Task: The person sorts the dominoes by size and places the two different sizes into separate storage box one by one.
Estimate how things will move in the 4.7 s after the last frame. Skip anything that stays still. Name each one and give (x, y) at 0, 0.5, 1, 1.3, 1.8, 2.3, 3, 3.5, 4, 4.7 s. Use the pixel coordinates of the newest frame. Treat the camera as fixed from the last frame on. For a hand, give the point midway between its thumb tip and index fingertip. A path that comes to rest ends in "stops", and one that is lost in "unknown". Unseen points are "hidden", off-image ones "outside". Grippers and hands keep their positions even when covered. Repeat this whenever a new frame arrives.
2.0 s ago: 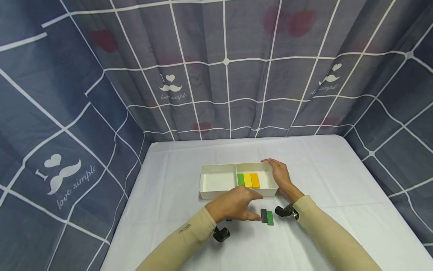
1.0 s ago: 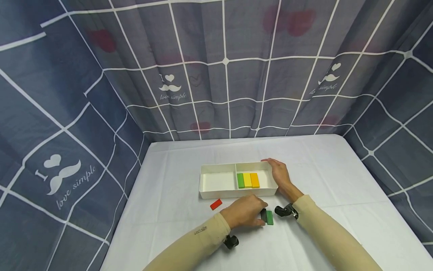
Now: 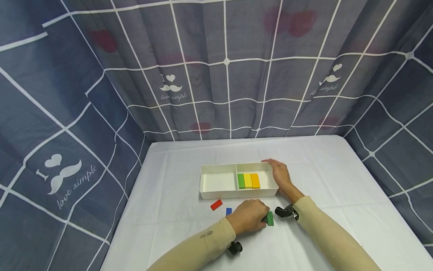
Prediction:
black domino: (265, 218) (265, 218) (261, 214) (259, 208) (249, 189) (234, 178) stops
left hand: (264, 224) (263, 222) (260, 218) (258, 212) (248, 194) (235, 181) stops

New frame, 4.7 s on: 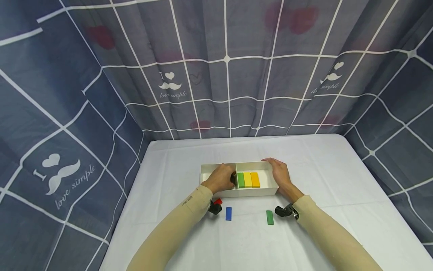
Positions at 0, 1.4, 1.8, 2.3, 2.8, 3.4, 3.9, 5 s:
left hand: (234, 182) (232, 180) (236, 178) (247, 182) (254, 189) (261, 200) (265, 204) (269, 223)

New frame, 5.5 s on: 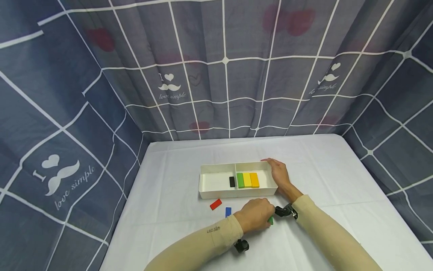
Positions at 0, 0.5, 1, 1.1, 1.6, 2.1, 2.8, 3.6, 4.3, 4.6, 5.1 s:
dark green domino: (271, 221) (271, 221) (271, 220) (271, 220) (269, 219) (265, 212) (253, 192) (234, 179) (226, 179) stops
left hand: (268, 225) (268, 224) (268, 223) (268, 221) (266, 219) (261, 214) (251, 196) (233, 182) (225, 182) stops

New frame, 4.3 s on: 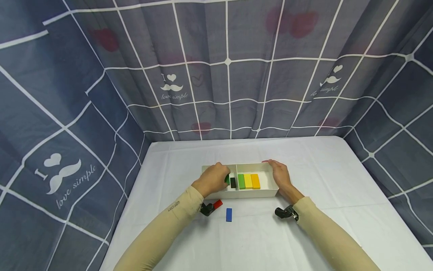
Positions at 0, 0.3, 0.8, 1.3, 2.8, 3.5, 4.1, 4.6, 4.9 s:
left hand: (226, 183) (225, 184) (226, 186) (228, 186) (227, 185) (228, 187) (229, 192) (228, 202) (227, 208)

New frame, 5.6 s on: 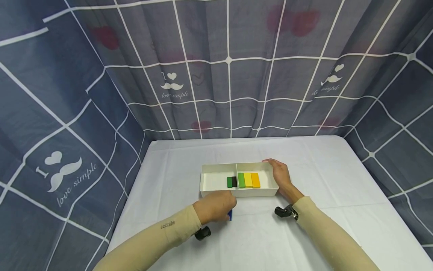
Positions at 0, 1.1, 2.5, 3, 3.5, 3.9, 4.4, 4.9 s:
blue domino: (230, 215) (230, 217) (232, 216) (233, 209) (227, 193) (221, 181) stops
left hand: (227, 219) (226, 221) (227, 216) (228, 210) (223, 196) (218, 185) stops

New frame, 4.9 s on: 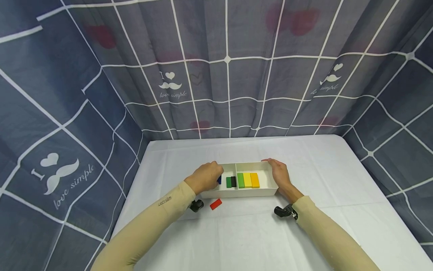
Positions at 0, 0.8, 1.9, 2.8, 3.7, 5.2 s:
left hand: (216, 182) (219, 184) (222, 184) (222, 185) (215, 184) (216, 193)

